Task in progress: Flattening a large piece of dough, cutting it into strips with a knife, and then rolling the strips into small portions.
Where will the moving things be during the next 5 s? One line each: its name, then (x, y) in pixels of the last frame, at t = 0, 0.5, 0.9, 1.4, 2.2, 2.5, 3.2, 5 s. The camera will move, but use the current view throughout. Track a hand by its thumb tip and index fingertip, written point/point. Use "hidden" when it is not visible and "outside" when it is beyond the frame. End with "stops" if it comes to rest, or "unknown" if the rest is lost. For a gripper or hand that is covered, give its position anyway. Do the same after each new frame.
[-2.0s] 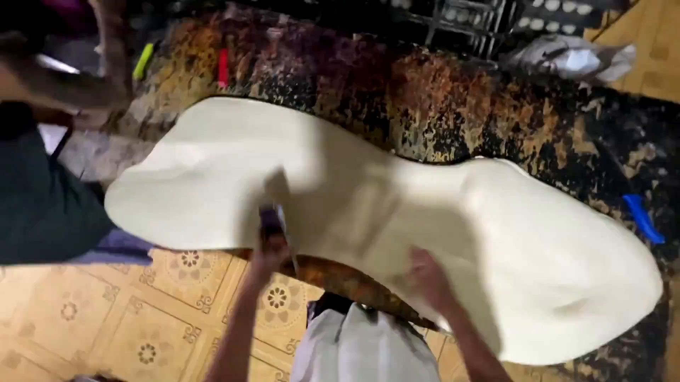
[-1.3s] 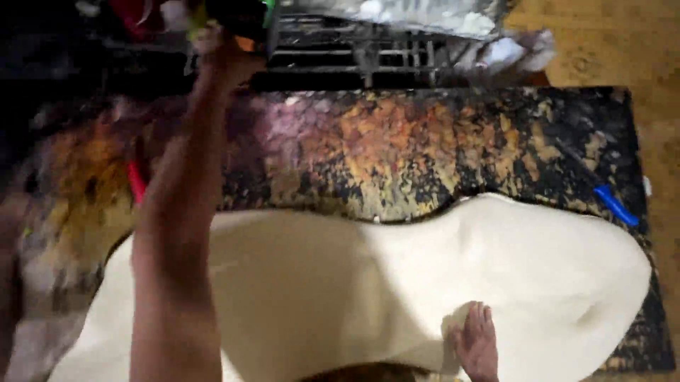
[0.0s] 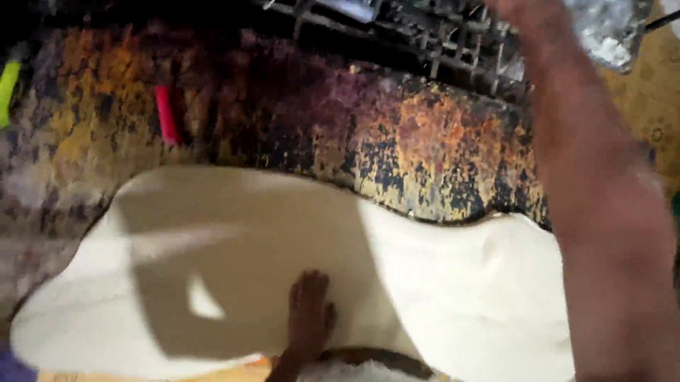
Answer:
left hand: (330, 304)/(325, 277) (420, 313)/(407, 294) outside outside outside outside outside outside

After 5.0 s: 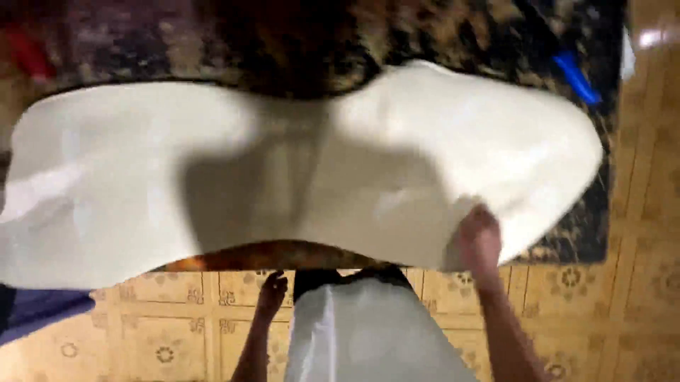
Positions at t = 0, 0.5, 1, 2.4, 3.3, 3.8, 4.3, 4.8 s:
left hand: (283, 284)/(285, 276) (214, 278)/(213, 267) (230, 317)/(231, 312) (136, 315)/(142, 306) (260, 302)/(261, 292) (260, 296)/(261, 285) (351, 285)/(346, 275) (356, 301)/(352, 289)

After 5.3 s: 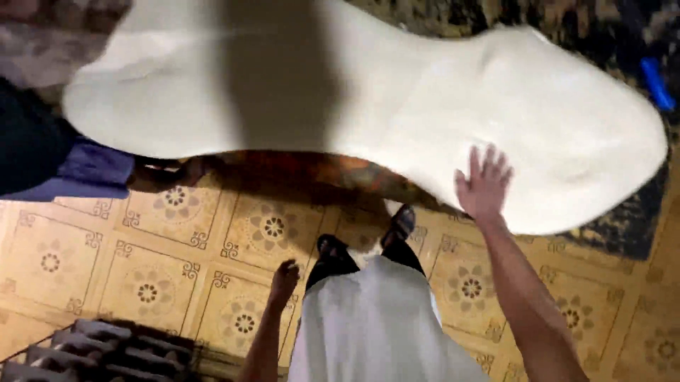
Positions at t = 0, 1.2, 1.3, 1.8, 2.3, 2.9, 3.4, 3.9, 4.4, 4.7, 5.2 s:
large sheet of white dough: (356, 90) (345, 93) (347, 103) (382, 109) (450, 126) (428, 133) stops
blue-handled knife: (647, 60) (647, 60) (647, 60) (647, 60) (647, 60) (647, 60) (626, 80) (604, 100) (581, 120) (493, 188) (486, 136)
left hand: (298, 267)/(296, 259) (92, 88)/(64, 72) (87, 80)/(58, 62) (105, 74)/(96, 71) (448, 167)/(477, 143) (361, 79)/(351, 50) (360, 83)/(351, 54) (433, 146)/(438, 113) (495, 140)/(498, 113) (472, 137)/(479, 117) (436, 165)/(447, 142)
right hand: (454, 171)/(472, 148) (157, 41)/(140, 19) (148, 20)/(120, 1) (159, 14)/(145, 4) (502, 85)/(503, 65) (422, 48)/(438, 27) (409, 100)/(422, 82) (584, 106)/(570, 104) (626, 94)/(617, 93) (508, 166)/(513, 162) (486, 120)/(504, 98)

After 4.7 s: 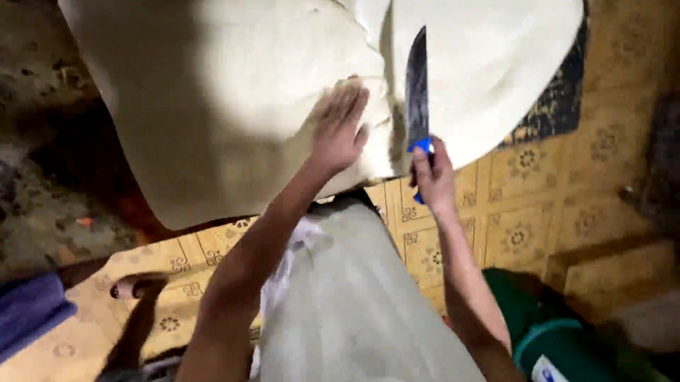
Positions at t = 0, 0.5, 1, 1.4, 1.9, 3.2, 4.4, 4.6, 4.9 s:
blue-handled knife: (419, 138) (391, 81) (382, 246) (374, 132) (362, 176) (328, 268) (311, 281) (306, 209) (304, 56)
left hand: (371, 128)/(370, 96) (346, 187)/(347, 154) (350, 200)/(348, 168) (317, 191)/(310, 157) (315, 190)/(309, 158) (264, 198)/(253, 165) (225, 203)/(209, 170) (220, 195)/(198, 166) (206, 178)/(192, 148)
right hand: (420, 152)/(424, 139) (377, 110)/(387, 76) (376, 279)/(381, 254) (352, 175)/(364, 149) (347, 211)/(347, 190) (323, 299)/(320, 271) (292, 311)/(298, 278) (279, 254)/(279, 229) (250, 60)/(243, 27)

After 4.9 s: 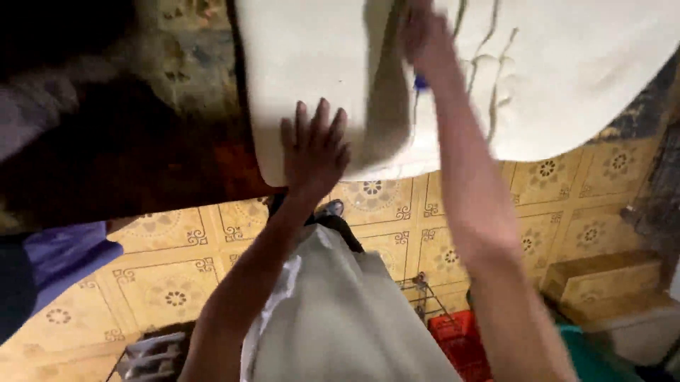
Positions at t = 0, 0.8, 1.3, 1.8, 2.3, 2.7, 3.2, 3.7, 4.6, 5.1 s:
blue-handled knife: (416, 37) (405, 283) (377, 25) (352, 302) (334, 60) (340, 67) (330, 304) outside (290, 205) (210, 141)
left hand: (350, 146)/(343, 112) (324, 172)/(311, 137) (314, 142)/(301, 111) (311, 177)/(300, 142) (280, 152)/(266, 124) (274, 160)/(261, 132) (276, 177)/(263, 144) (264, 153)/(250, 118) outside outside
right hand: (405, 28)/outside (390, 270)/(402, 247) (367, 53)/(368, 15) (348, 288)/(356, 258) (340, 69)/(348, 34) (333, 54)/(335, 51) (333, 292)/(340, 267) outside (285, 208)/(297, 198) (229, 167)/(227, 151)

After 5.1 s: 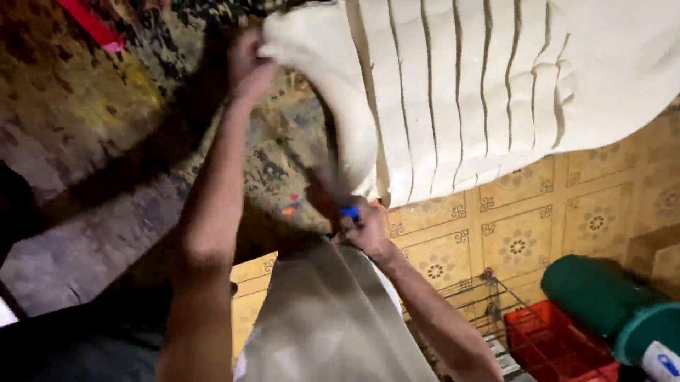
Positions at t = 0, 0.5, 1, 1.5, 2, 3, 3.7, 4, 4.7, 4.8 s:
blue-handled knife: (344, 204) (418, 197) (319, 61) (352, 206) (376, 171) (427, 230) (474, 138) stops
strip of white dough: hidden hidden hidden (319, 165) (309, 150) (310, 148) (240, 155) (240, 165) (312, 180) (302, 176)
left hand: (283, 58)/(277, 42) (335, 181)/(329, 158) (339, 219)/(332, 202) (332, 227)/(329, 215) (325, 231)/(326, 222) (305, 189)/(291, 175) (184, 167)/(153, 164) (231, 195)/(195, 176) (291, 227)/(262, 221) (276, 221)/(242, 207)
right hand: (348, 218)/(344, 205) (414, 220)/(424, 197) (322, 98)/(313, 54) (356, 241)/(352, 214) (364, 221)/(371, 180) (431, 285)/(435, 253) (295, 193)/(315, 146) (293, 208)/(292, 181) (288, 239)/(264, 222) (266, 233)/(244, 213)

